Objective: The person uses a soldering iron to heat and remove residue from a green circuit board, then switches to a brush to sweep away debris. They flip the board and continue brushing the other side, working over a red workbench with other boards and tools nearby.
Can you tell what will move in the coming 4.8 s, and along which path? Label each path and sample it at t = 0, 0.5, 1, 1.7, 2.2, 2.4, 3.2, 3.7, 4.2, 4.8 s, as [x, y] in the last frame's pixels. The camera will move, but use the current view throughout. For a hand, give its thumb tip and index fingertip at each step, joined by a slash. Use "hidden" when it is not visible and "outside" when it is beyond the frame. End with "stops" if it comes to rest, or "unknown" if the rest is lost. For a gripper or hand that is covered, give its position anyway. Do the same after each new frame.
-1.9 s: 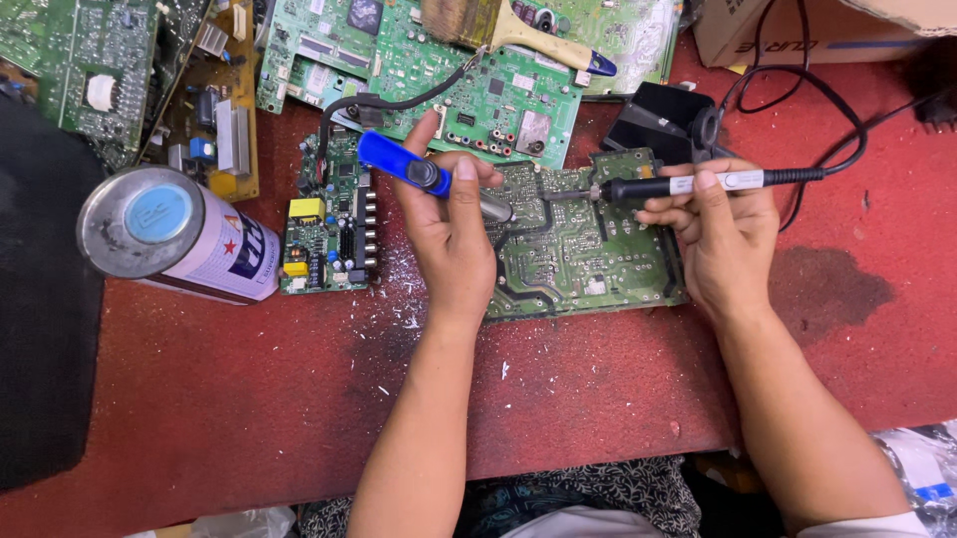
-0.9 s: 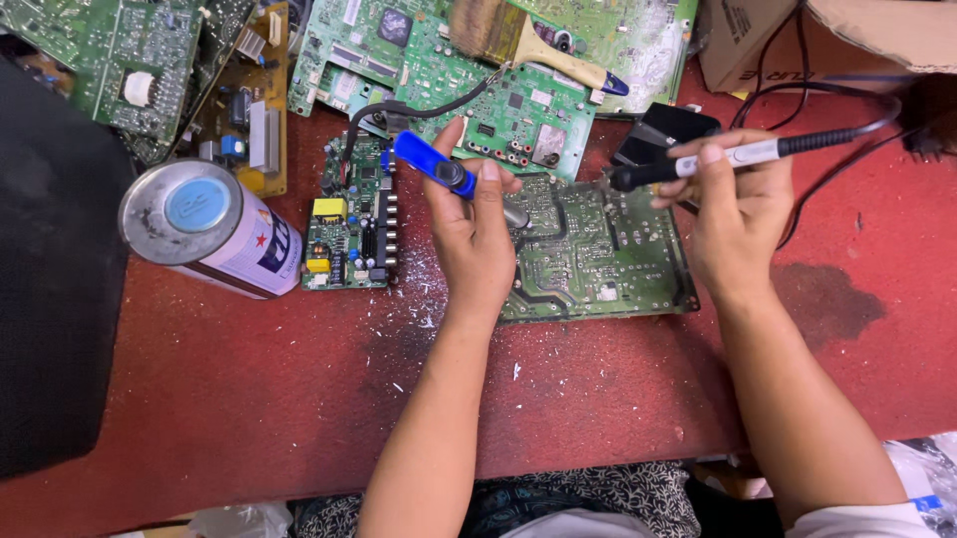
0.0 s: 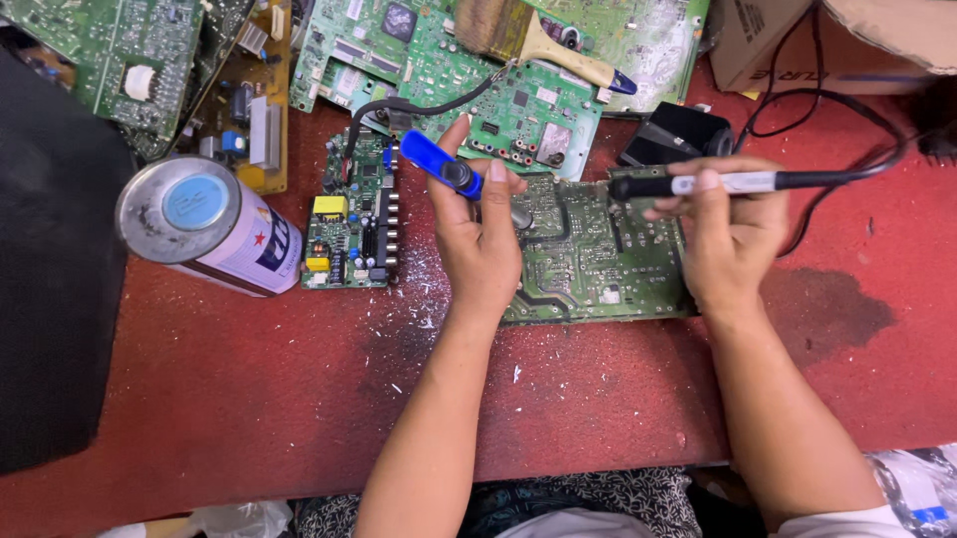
black and white soldering iron: [695, 184] [687, 194] [694, 203] [683, 198] [691, 203] [686, 199] [698, 205] [703, 202] [715, 196] [907, 156]
blue desoldering pump: [462, 178] [461, 178] [462, 178] [463, 177] [462, 177] [462, 177] [462, 179] [464, 180] [447, 180] [490, 210]
left hand: [495, 168]/[462, 126] [495, 168]/[462, 126] [494, 169]/[463, 126] [495, 170]/[464, 126] [495, 168]/[464, 127] [497, 168]/[465, 126] [494, 169]/[463, 127] [497, 170]/[465, 127] [479, 168]/[447, 127] [525, 200]/[519, 171]
right hand: [705, 174]/[713, 171] [695, 183]/[702, 182] [712, 189]/[719, 188] [693, 187]/[703, 186] [706, 188]/[713, 190] [694, 188]/[703, 188] [716, 188]/[724, 189] [711, 189]/[721, 190] [717, 184]/[723, 186] [946, 139]/[943, 145]

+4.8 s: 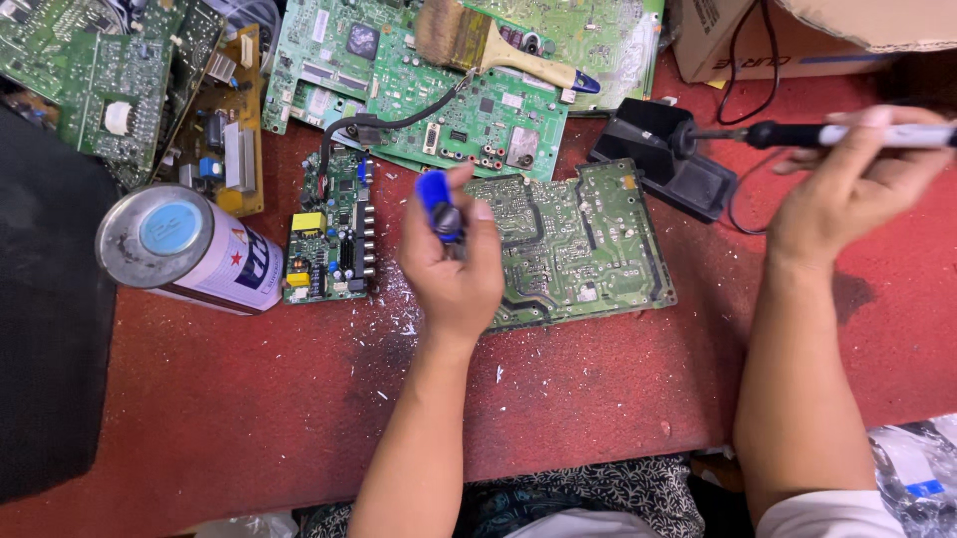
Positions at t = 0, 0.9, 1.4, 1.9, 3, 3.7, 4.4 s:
black and white soldering iron: [837, 136] [753, 160] stops
blue desoldering pump: [446, 218] [481, 282] [441, 244] [446, 228] stops
paintbrush with cream and blue handle: [504, 52] [499, 54] [548, 44] [619, 166] [640, 196] [590, 202] [648, 183]
left hand: [479, 206]/[470, 178] [540, 341]/[516, 247] [494, 224]/[457, 201] [465, 220]/[454, 236] [460, 222]/[450, 236] stops
right hand: [886, 116]/[886, 122] [537, 87]/[540, 48] [586, 60]/[599, 35] [728, 116]/[729, 126] [751, 150]/[741, 153] [666, 172]/[678, 157] [736, 170]/[750, 168]

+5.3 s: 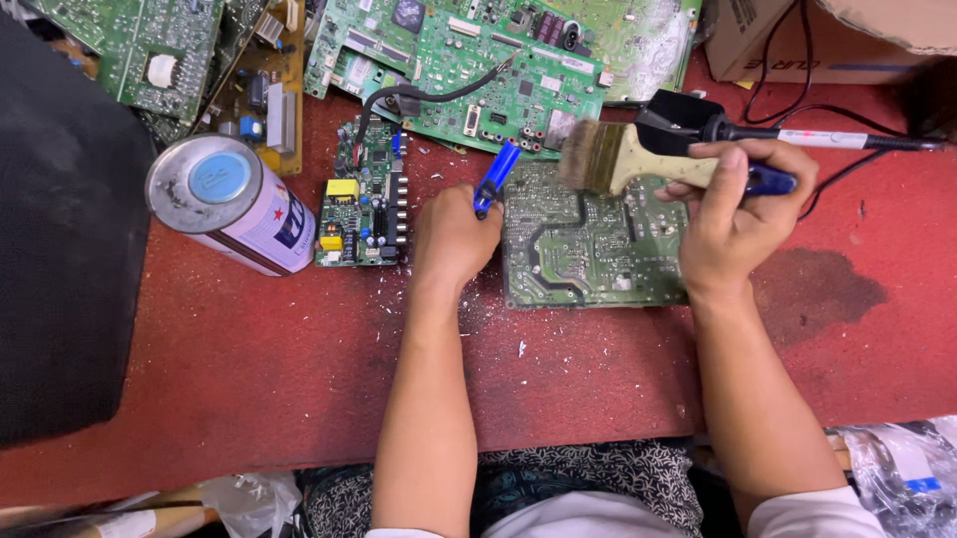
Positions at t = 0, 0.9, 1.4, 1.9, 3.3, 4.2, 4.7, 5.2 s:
paintbrush with cream and blue handle: [661, 166] [724, 183] [740, 204] [750, 200] [751, 198] [743, 188] [716, 176] [662, 203]
right hand: [739, 153]/[754, 154] [844, 159]/[843, 161] [872, 177]/[870, 167] [878, 185]/[884, 175] [909, 170]/[895, 162] [892, 169]/[873, 163] [835, 167]/[831, 163] [758, 170]/[757, 170]

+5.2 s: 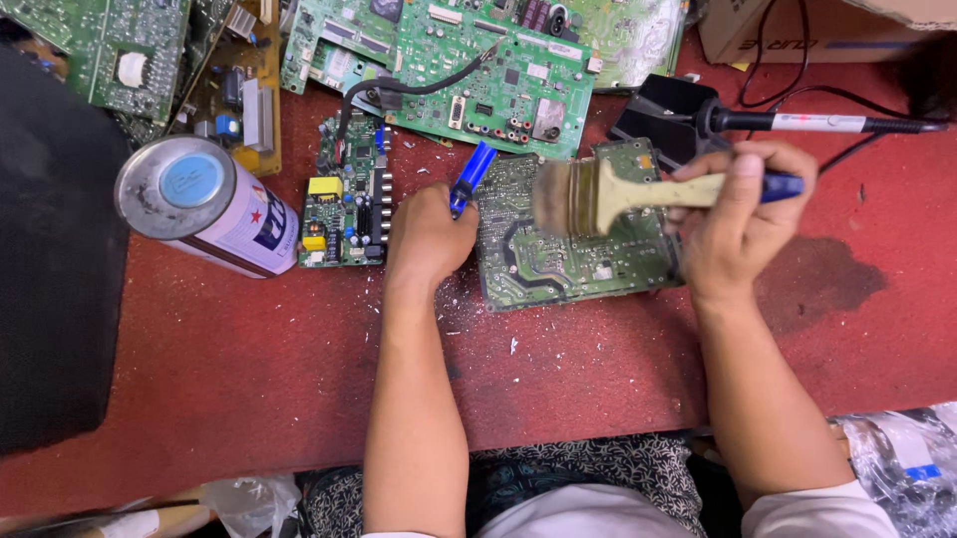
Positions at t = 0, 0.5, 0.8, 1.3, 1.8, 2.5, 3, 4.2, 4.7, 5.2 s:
paintbrush with cream and blue handle: [650, 194] [617, 206] [584, 225] [603, 183] [613, 159] [614, 213] [669, 220] [647, 273] [722, 249] [739, 262]
right hand: [749, 158]/[748, 158] [710, 175]/[718, 168] [674, 202]/[685, 193] [684, 171]/[687, 160] [692, 158]/[695, 149] [711, 190]/[719, 184] [808, 182]/[796, 172] [771, 247]/[763, 236] [862, 251]/[862, 240] [891, 258]/[892, 257]

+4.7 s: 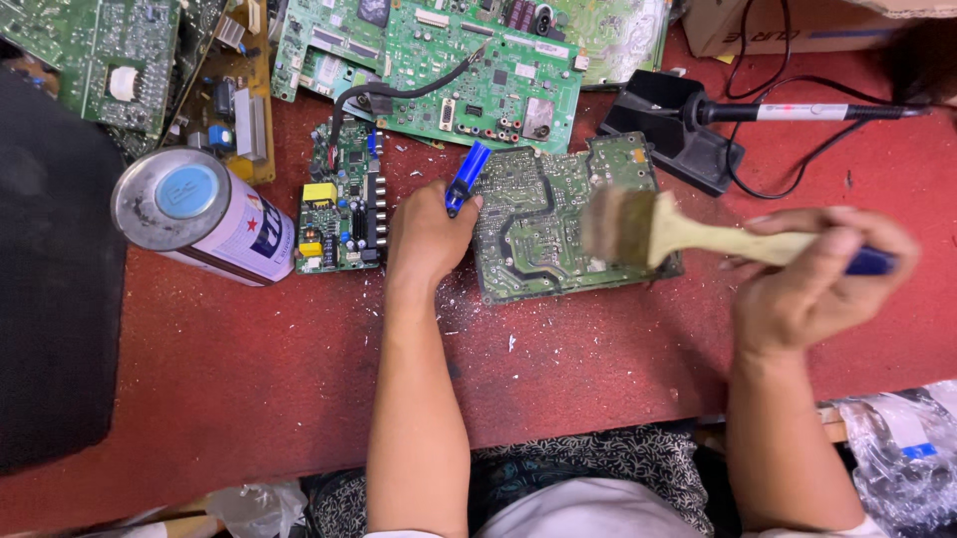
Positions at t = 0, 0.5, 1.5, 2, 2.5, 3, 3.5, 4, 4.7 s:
blue desoldering pump: [452, 206] [452, 205] [457, 206] [459, 207] [496, 271] [491, 314] [466, 183] [415, 157] [419, 134]
paintbrush with cream and blue handle: [710, 239] [728, 252] [711, 182] [696, 220] [755, 219] [781, 218] [814, 174] [744, 166] [720, 173]
circuit board with green and tan sides: [574, 220] [576, 220] [576, 222] [577, 223] [581, 214] [589, 214] [587, 163] [546, 138] [519, 142]
left hand: [477, 198]/[457, 219] [478, 197]/[458, 220] [487, 199]/[459, 218] [489, 199]/[461, 217] [556, 276]/[513, 268] [525, 300]/[525, 292] [502, 168]/[498, 174] [489, 151]/[429, 97] [458, 124]/[399, 90]
right hand: [845, 236]/[845, 225] [874, 241]/[875, 240] [805, 165]/[815, 164] [810, 173]/[810, 172] [903, 194]/[890, 190] [939, 204]/[921, 196] outside/[954, 188] [860, 176]/[854, 179] [795, 180]/[801, 180]

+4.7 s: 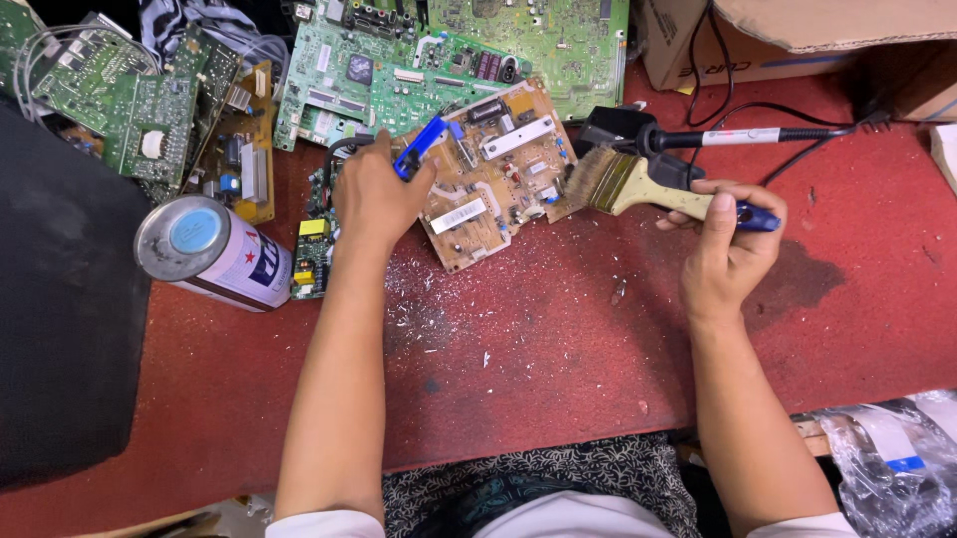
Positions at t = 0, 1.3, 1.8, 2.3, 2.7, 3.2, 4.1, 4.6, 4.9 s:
blue desoldering pump: [398, 172] [442, 247] [438, 239] [438, 239] [440, 238] [441, 264] stops
paintbrush with cream and blue handle: [661, 194] [569, 214] [571, 205] [565, 204] [571, 195] [631, 229] [618, 244] [592, 267] [562, 233]
circuit board with green and tan sides: [489, 175] [488, 179] [490, 173] [490, 173] [492, 173] [527, 219] [516, 234] stops
left hand: [430, 162]/[380, 135] [450, 267]/[457, 224] [456, 254]/[445, 198] [454, 253]/[443, 199] [449, 256]/[446, 195] [453, 272]/[469, 230] [467, 283]/[463, 255] [468, 276]/[448, 258] [466, 276]/[450, 254]
right hand: [726, 197]/[734, 197] [601, 221]/[605, 216] [614, 223]/[613, 211] [614, 209]/[616, 201] [599, 200]/[619, 179] [689, 224]/[696, 209] [679, 223]/[677, 216] [627, 257]/[631, 255] [586, 232]/[594, 225]

